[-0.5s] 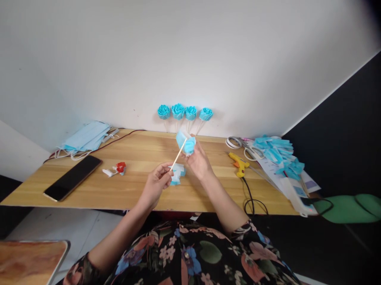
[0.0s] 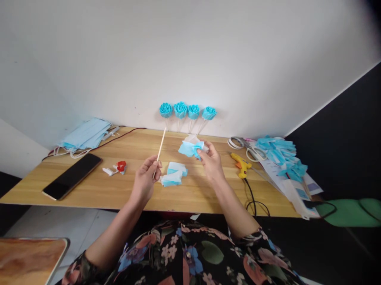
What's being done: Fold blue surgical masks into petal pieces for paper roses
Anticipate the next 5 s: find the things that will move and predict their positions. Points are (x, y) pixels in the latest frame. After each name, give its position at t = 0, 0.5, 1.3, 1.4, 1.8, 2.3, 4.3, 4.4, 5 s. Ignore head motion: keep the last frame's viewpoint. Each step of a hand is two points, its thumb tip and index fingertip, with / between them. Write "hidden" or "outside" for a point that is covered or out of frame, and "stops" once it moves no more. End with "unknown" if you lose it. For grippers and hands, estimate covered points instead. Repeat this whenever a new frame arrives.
thin wooden stick: (161, 148) (169, 150) (216, 155) (211, 156) (210, 156) (210, 155) (210, 151) stops
crumpled blue and white mask piece: (192, 147) (192, 176) stops
flat blue and white mask piece: hidden hidden hidden hidden hidden hidden (300, 127) (295, 123) (192, 160)
left hand: (162, 162)/(161, 159) (169, 161)/(169, 156) (180, 143)/(182, 144) (181, 146)/(183, 148) (188, 159)/(194, 158) (185, 155)/(191, 154) (176, 141)/(177, 146) stops
right hand: (197, 149)/(199, 141) (195, 160)/(192, 153) (216, 151)/(215, 153) (214, 150)/(213, 153) (212, 152)/(211, 152) (211, 153)/(209, 152) (312, 129)/(311, 132) (306, 124)/(305, 125) (199, 158)/(191, 151)

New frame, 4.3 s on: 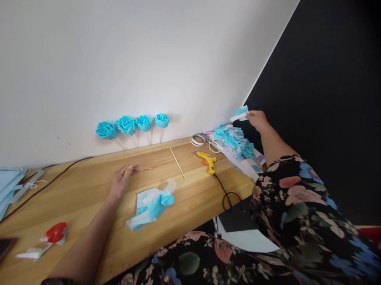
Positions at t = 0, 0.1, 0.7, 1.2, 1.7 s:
flat blue and white mask piece: (239, 114) (235, 112) (160, 176) (156, 181) (155, 184)
left hand: (132, 165)/(138, 167) (133, 165)/(138, 168) (132, 169)/(139, 170) (139, 174)/(147, 168) (144, 176)/(149, 164)
right hand: (246, 114)/(247, 116) (242, 111)/(241, 112) (164, 175)/(154, 168) (156, 175)/(148, 170) (163, 174)/(154, 172)

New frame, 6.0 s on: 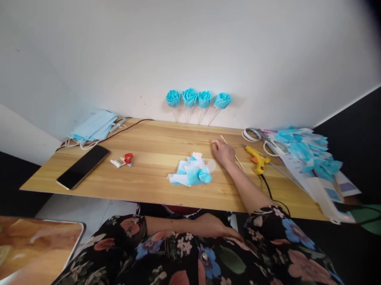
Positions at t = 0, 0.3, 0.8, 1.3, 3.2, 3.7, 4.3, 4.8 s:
bunch of blue mask pieces: (186, 173) (186, 173) (186, 173) (186, 173) (200, 144) (202, 145) (197, 148) (188, 146)
right hand: (215, 145)/(212, 143) (215, 145)/(212, 143) (214, 145)/(211, 143) (199, 167)/(196, 142) (203, 135)/(196, 140) (204, 136)/(195, 141) (198, 140)/(196, 146) (188, 148)/(188, 129)

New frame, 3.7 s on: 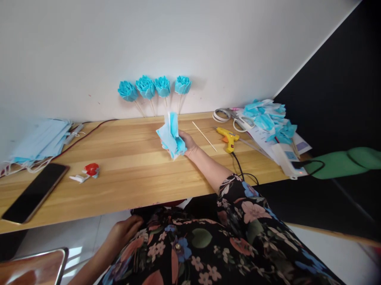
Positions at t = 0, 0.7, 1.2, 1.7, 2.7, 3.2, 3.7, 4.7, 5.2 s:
thin wooden stick: (205, 136) (205, 136) (205, 136) (205, 136) (201, 133) (214, 129) hidden hidden hidden
bunch of blue mask pieces: (171, 137) (167, 141) (152, 142) (152, 139) (151, 140) (152, 141) (151, 141) (152, 142) hidden
left hand: (141, 226)/(144, 228) (122, 235)/(118, 242) (158, 141)/(160, 132) (156, 135)/(154, 128) (154, 136)/(153, 133) stops
right hand: (172, 127)/(163, 134) (165, 132)/(165, 139) (152, 144)/(149, 124) (239, 145)/(237, 140) (209, 144)/(211, 140) (224, 138)/(220, 128) (258, 138)/(258, 130) (247, 130)/(249, 126) (227, 121)/(227, 117)

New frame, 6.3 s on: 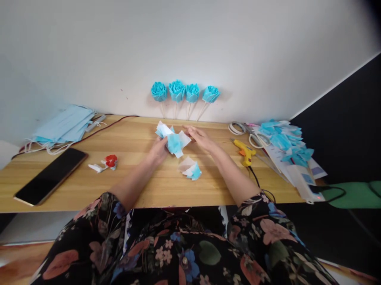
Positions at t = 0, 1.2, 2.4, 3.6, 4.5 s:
bunch of blue mask pieces: (173, 139) (174, 137) (173, 153) stops
flat blue and white mask piece: hidden (185, 142) (192, 130) (174, 134) (189, 125)
left hand: (174, 134)/(172, 132) (177, 138)/(167, 124) (165, 128)/(169, 124) (176, 134)/(167, 120) (165, 128)/(164, 123)
right hand: (187, 128)/(181, 127) (183, 137)/(183, 126) (202, 125)/(199, 124) (180, 135)/(178, 136) (200, 120)/(199, 125)

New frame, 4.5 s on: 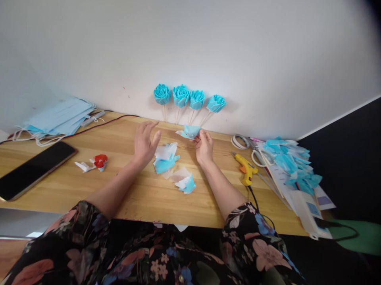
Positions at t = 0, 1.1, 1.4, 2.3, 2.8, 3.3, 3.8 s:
flat blue and white mask piece: (189, 132) (176, 142) (178, 142) (177, 144) (178, 144) (178, 142) (177, 141)
left hand: (162, 133)/(162, 128) (171, 142)/(171, 147) (171, 141)/(170, 145) (175, 140)/(170, 147) (174, 142)/(172, 147) (172, 139)/(171, 144) (172, 137)/(168, 145)
right hand: (201, 129)/(199, 133) (181, 139)/(182, 126) (184, 136)/(186, 124) (183, 137)/(183, 124) (182, 137)/(189, 121) (187, 132)/(185, 120) (178, 144)/(173, 144)

